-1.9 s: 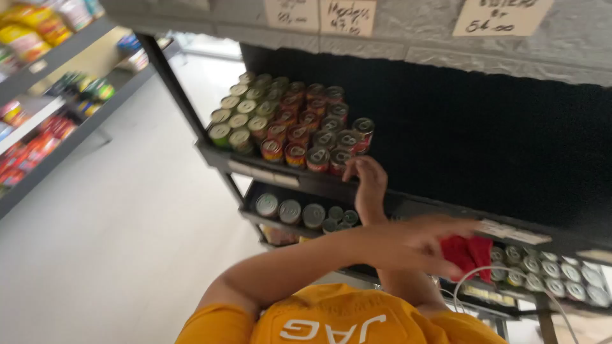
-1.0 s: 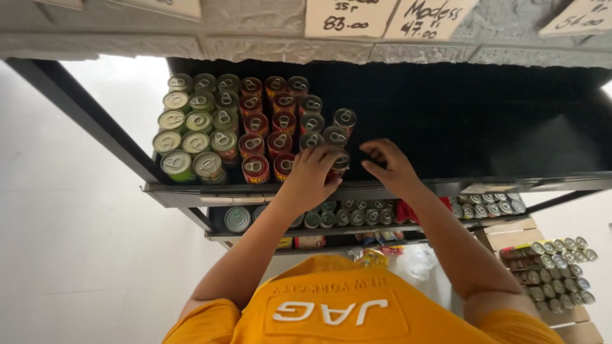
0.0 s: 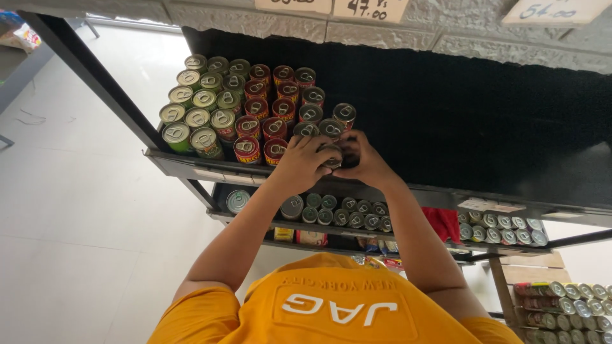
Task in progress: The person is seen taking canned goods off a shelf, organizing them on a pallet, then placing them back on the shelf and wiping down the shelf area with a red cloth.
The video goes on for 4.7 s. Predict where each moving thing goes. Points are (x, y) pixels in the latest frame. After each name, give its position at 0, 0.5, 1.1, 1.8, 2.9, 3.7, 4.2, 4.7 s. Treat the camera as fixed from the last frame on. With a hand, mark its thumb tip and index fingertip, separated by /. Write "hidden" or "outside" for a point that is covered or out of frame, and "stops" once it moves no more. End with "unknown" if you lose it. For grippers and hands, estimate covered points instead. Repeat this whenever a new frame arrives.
red can with silver pull-tab lid: (332, 158) (391, 138) (407, 181) (449, 306) outside outside outside outside
red can with silver pull-tab lid: (331, 129) hidden hidden (413, 237) outside hidden hidden hidden
red can with gold pull-tab lid: (344, 115) (344, 115) (356, 126) (455, 220) outside hidden hidden outside
left hand: (332, 170)/(339, 152) (352, 121)/(340, 93) (361, 138)/(348, 111) (444, 236)/(454, 197) outside outside outside outside
right hand: (334, 173)/(342, 138) (381, 136)/(394, 123) (393, 184)/(407, 158) (409, 307)/(445, 297) outside outside outside outside

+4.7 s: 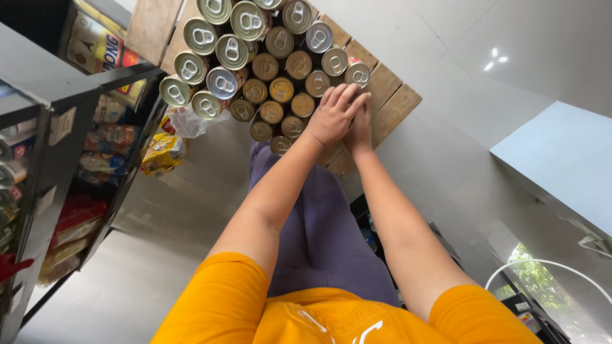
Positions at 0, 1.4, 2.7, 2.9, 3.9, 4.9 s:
left hand: (350, 104)/(370, 94) (304, 156)/(316, 150) outside outside outside outside
right hand: (339, 112)/(358, 90) (336, 92)/(339, 105) outside outside outside outside

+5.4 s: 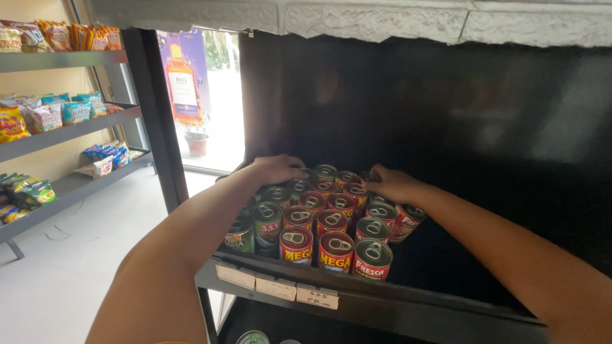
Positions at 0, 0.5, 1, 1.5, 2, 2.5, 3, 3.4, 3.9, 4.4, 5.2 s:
red Fresca sardine can: (371, 261) (371, 261) (371, 261) (376, 263) (376, 259) (445, 275) (399, 339) (392, 341) outside outside outside
red Mega sardine can: (336, 252) (336, 252) (336, 252) (336, 252) (336, 252) (342, 241) (349, 228) (401, 228) (415, 268) (408, 282) outside
red Mega sardine can: (296, 246) (296, 246) (296, 246) (296, 246) hidden hidden hidden hidden hidden hidden (384, 333)
left hand: (306, 172)/(304, 169) (320, 191)/(319, 178) (319, 186)/(313, 181) (314, 208)/(307, 193) (358, 262)/(350, 223) (360, 245)/(343, 219) (363, 213)/(336, 196) (436, 232)/(408, 191) (465, 256)/(434, 200) (465, 273)/(425, 201) (369, 222)/(384, 207)
right hand: (360, 188)/(370, 181) (359, 185)/(360, 175) (363, 173)/(374, 171) (355, 277)/(378, 233) (361, 269)/(381, 247) (456, 264)/(450, 249) (382, 339)/(387, 303) (363, 319)/(383, 272) outside/(392, 279) outside/(380, 331) outside

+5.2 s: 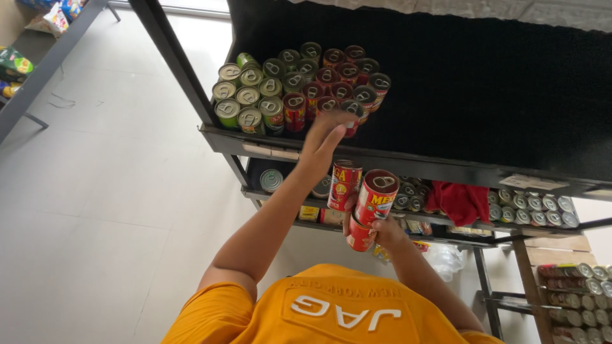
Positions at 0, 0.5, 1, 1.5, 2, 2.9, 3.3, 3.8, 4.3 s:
red Fresca sardine can: (361, 234) (379, 231) (379, 229) (390, 243) (425, 315) outside outside outside outside
red Mega sardine can: (377, 195) (398, 191) (400, 189) (417, 206) (479, 298) outside outside outside outside
red Mega sardine can: (344, 185) (366, 180) (368, 179) (388, 192) (449, 269) outside outside outside outside
red Mega sardine can: (327, 105) hidden hidden hidden (421, 160) outside outside (606, 343) outside
red Fresca sardine can: (351, 115) (354, 113) (356, 120) (341, 120) (399, 193) outside outside outside outside
left hand: (338, 127)/(350, 112) (366, 123)/(356, 86) (359, 132)/(357, 104) (349, 130)/(341, 106) (399, 209)/(413, 176) outside outside outside outside
right hand: (375, 228)/(346, 204) (386, 220)/(370, 197) (389, 218)/(374, 193) (409, 242)/(384, 210) (448, 316)/(437, 288) outside outside outside outside

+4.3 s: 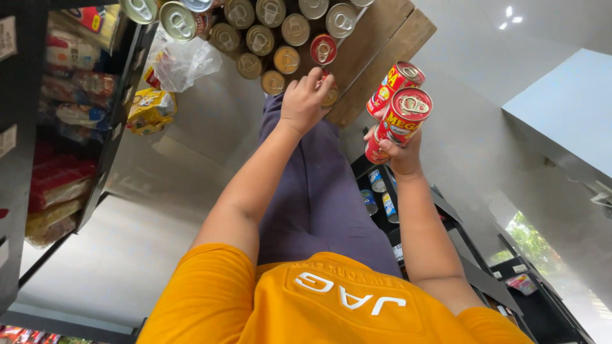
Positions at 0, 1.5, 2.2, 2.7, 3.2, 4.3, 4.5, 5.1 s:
red Fresca sardine can: (379, 149) (376, 155) (385, 166) (401, 159) (432, 133) (423, 93) (415, 77) (352, 70)
red Mega sardine can: (405, 115) (391, 114) (395, 118) (389, 117) (392, 49) (393, 7) stops
red Mega sardine can: (395, 86) (389, 79) (398, 82) (390, 81) (436, 84) (374, 47) (372, 43) (369, 30)
red Fresca sardine can: (328, 95) (315, 67) stops
left hand: (323, 102)/(330, 74) (320, 113)/(324, 90) (292, 95)/(312, 80) (364, 94)/(368, 71) (392, 73)/(412, 33) (379, 57)/(398, 22) (376, 47)/(391, 21) (333, 82)/(343, 88)
right hand: (382, 144)/(393, 107) (360, 148)/(376, 121) (372, 156)/(392, 117) (379, 156)/(398, 97) (425, 109)/(431, 90) (415, 91)/(429, 65) (400, 94)/(414, 61) (349, 88)/(349, 55)

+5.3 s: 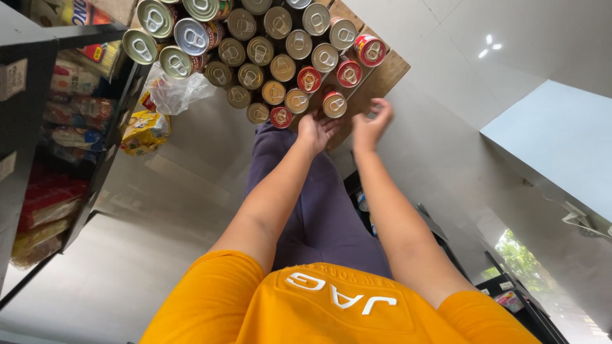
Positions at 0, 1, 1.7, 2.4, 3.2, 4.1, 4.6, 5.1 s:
left hand: (313, 109)/(325, 109) (311, 108)/(322, 105) (188, 318)/(189, 303) outside outside outside outside outside
right hand: (360, 119)/(376, 100) (375, 67)/(368, 74) (169, 343)/(168, 331) outside outside outside outside outside

